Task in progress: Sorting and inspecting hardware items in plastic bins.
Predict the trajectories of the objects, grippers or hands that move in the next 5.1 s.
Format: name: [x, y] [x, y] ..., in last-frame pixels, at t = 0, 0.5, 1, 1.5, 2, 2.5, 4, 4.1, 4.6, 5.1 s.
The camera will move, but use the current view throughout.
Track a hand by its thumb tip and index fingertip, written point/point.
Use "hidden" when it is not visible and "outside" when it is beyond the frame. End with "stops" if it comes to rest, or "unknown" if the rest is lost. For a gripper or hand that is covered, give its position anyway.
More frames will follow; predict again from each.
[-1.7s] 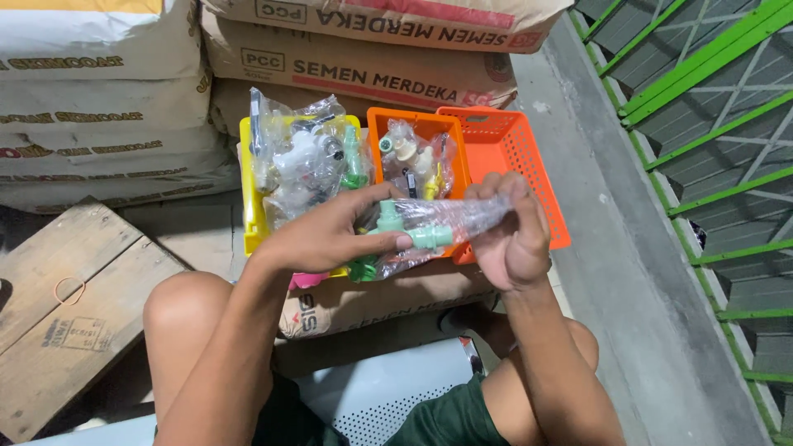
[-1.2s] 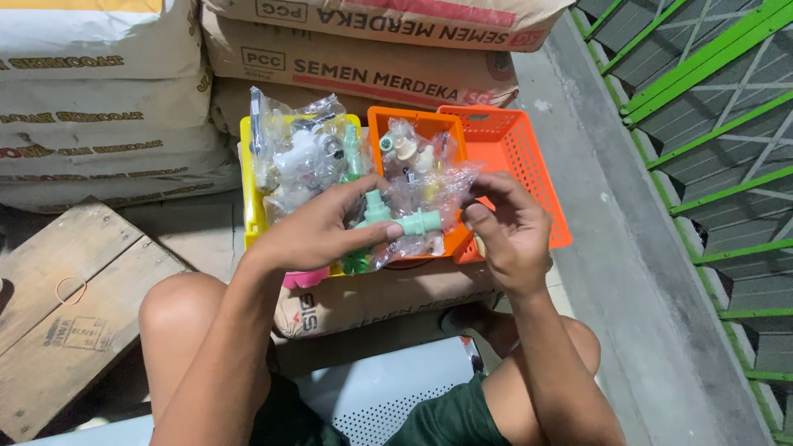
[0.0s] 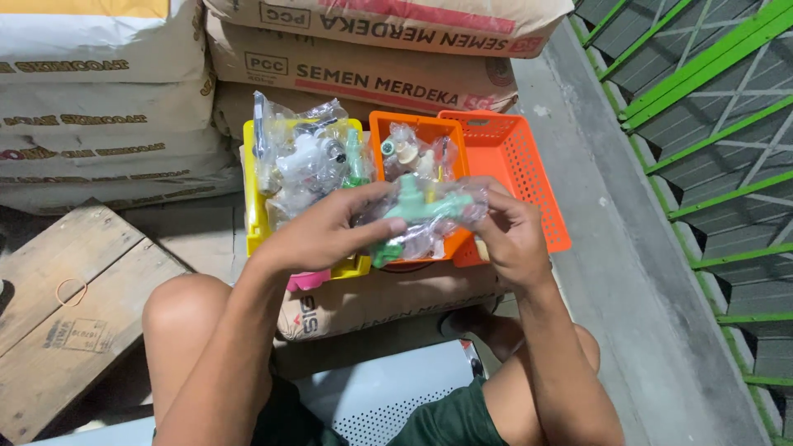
mint green plastic faucet: [415, 208] [458, 182] [453, 204] [459, 188] [486, 177] [512, 175] [626, 145] [574, 138] [405, 154] [409, 185]
clear plastic bag: [428, 213] [464, 194] [448, 206] [449, 195] [417, 200] [446, 194] [542, 169] [539, 179] stops
paintbrush with red-tipped handle: [485, 240] [485, 240] [485, 240] [485, 240] [485, 240] [485, 240] [485, 240] [485, 240] [485, 240] [478, 212]
small green faucet handle: hidden [427, 223] [423, 246] [413, 240] [404, 234] [391, 227] hidden [488, 203] stops
left hand: [394, 219]/[415, 205] [396, 200]/[397, 206] [419, 231]/[429, 196] [430, 231]/[432, 204] [396, 218]/[407, 197] [425, 224]/[407, 232] [532, 148]/[530, 133] [535, 129]/[538, 134] [420, 173]/[430, 162] [413, 209]/[428, 222]
right hand: [462, 212]/[451, 198] [509, 180]/[494, 175] [502, 195]/[489, 190] [513, 192]/[501, 185] [543, 178]/[529, 161] [576, 170]/[543, 159] [671, 166]/[655, 159] [619, 164]/[603, 158] [483, 204]/[483, 209] [477, 238]/[479, 225]

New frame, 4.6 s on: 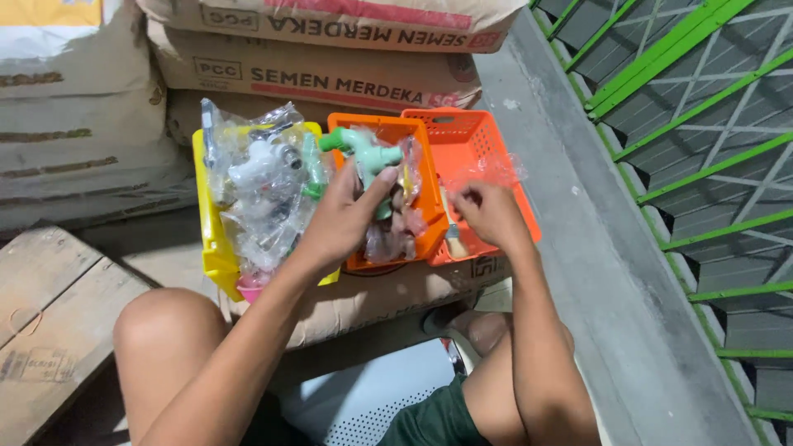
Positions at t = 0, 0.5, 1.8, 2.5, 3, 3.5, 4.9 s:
mint green plastic faucet: [368, 156] [374, 188] [428, 154] [419, 188] [432, 176] [423, 174] [417, 172]
paintbrush with red-tipped handle: [451, 227] [451, 210] [330, 179] [307, 169] [310, 164] [322, 178] [342, 193]
left hand: [385, 175]/[395, 163] [379, 212]/[396, 225] [355, 186]/[293, 95] [346, 170]/[347, 148] [341, 168]/[341, 147] [357, 183]/[357, 165] [369, 192]/[374, 175]
right hand: [456, 202]/[456, 207] [454, 236]/[455, 223] [452, 183]/[449, 162] [458, 180]/[438, 174] [460, 178]/[450, 171] [436, 193]/[439, 174] [450, 181]/[441, 188]

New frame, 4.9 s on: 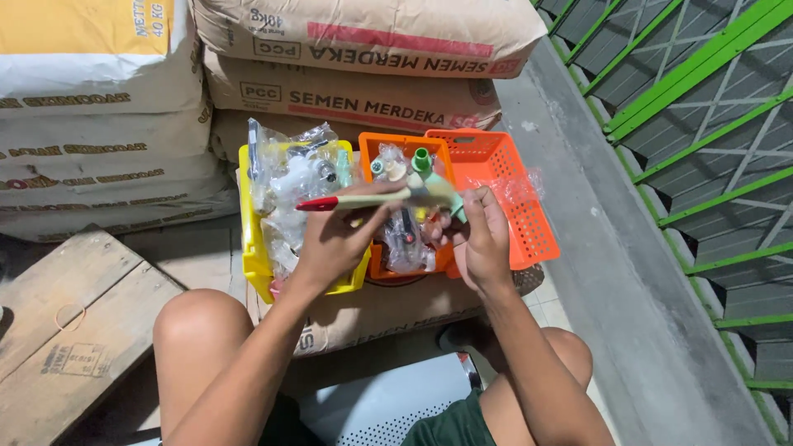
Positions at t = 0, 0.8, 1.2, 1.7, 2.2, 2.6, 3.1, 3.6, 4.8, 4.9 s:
mint green plastic faucet: [436, 186] [444, 196] [442, 200] [433, 203] [440, 201] [439, 208] [438, 210] [437, 202] [454, 199] [450, 205]
paintbrush with red-tipped handle: [374, 198] [351, 181] [351, 179] [359, 188] [371, 199] [362, 189] [359, 184] [386, 207] [346, 181] [357, 184]
left hand: [392, 203]/[398, 187] [375, 190]/[378, 170] [375, 193]/[378, 175] [385, 202]/[387, 185] [395, 213]/[400, 196] [384, 200]/[390, 185] [381, 195]/[386, 178] [407, 218]/[414, 199] [369, 185]/[372, 169] [380, 191]/[382, 174]
right hand: [468, 194]/[459, 201] [465, 206]/[442, 175] [464, 206]/[431, 175] [453, 218]/[436, 176] [457, 221]/[442, 184] [453, 221]/[443, 184] [450, 223]/[428, 185] [463, 213]/[437, 178] [448, 210]/[451, 166] [443, 213]/[441, 176]

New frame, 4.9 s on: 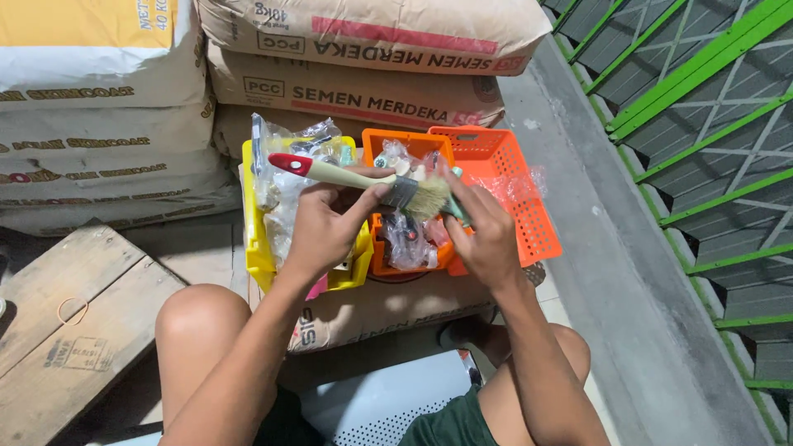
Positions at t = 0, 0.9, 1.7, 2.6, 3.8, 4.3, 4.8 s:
mint green plastic faucet: [454, 203] [402, 206] [385, 187] [398, 198] [399, 191] [395, 196] [393, 197]
paintbrush with red-tipped handle: [362, 181] [396, 200] [492, 187] [477, 216] [467, 227] [463, 232] [459, 234]
left hand: [385, 189]/[387, 172] [402, 187]/[417, 179] [370, 178]/[384, 168] [397, 187]/[405, 179] [389, 188]/[409, 184] [376, 184]/[383, 180] [374, 181]/[383, 183]
right hand: [447, 211]/[445, 175] [429, 231]/[433, 206] [541, 179]/[511, 175] [486, 219]/[491, 155] [425, 230]/[423, 215] [420, 228]/[417, 211] [416, 230]/[411, 218]

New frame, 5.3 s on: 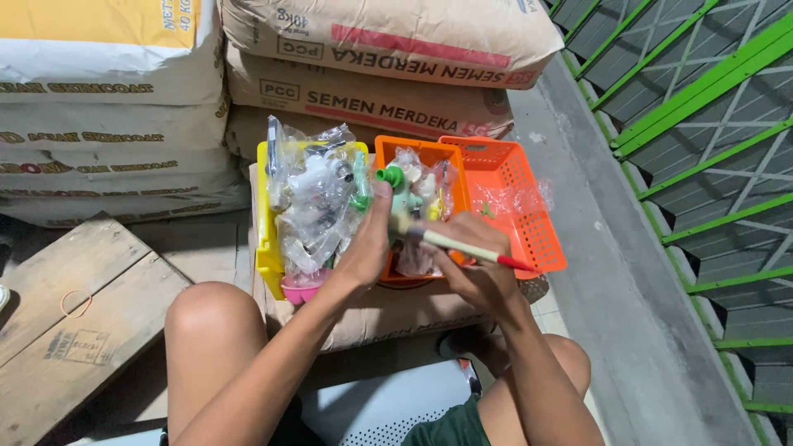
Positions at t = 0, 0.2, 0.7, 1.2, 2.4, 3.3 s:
mint green plastic faucet: [401, 198] [399, 203] [396, 200] [401, 197] [407, 206] [435, 222]
paintbrush with red-tipped handle: [456, 244] [471, 237] [458, 243] [456, 241] [525, 227] [546, 218]
left hand: [390, 175]/[397, 178] [393, 177]/[393, 184] [390, 169]/[394, 177] [387, 175]/[393, 180] [401, 187]/[414, 207] [418, 216]/[425, 238]
right hand: [424, 242]/[418, 228] [447, 222]/[442, 206] [438, 223]/[436, 207] [420, 236]/[418, 220] [490, 223]/[481, 224] [508, 222]/[492, 230]

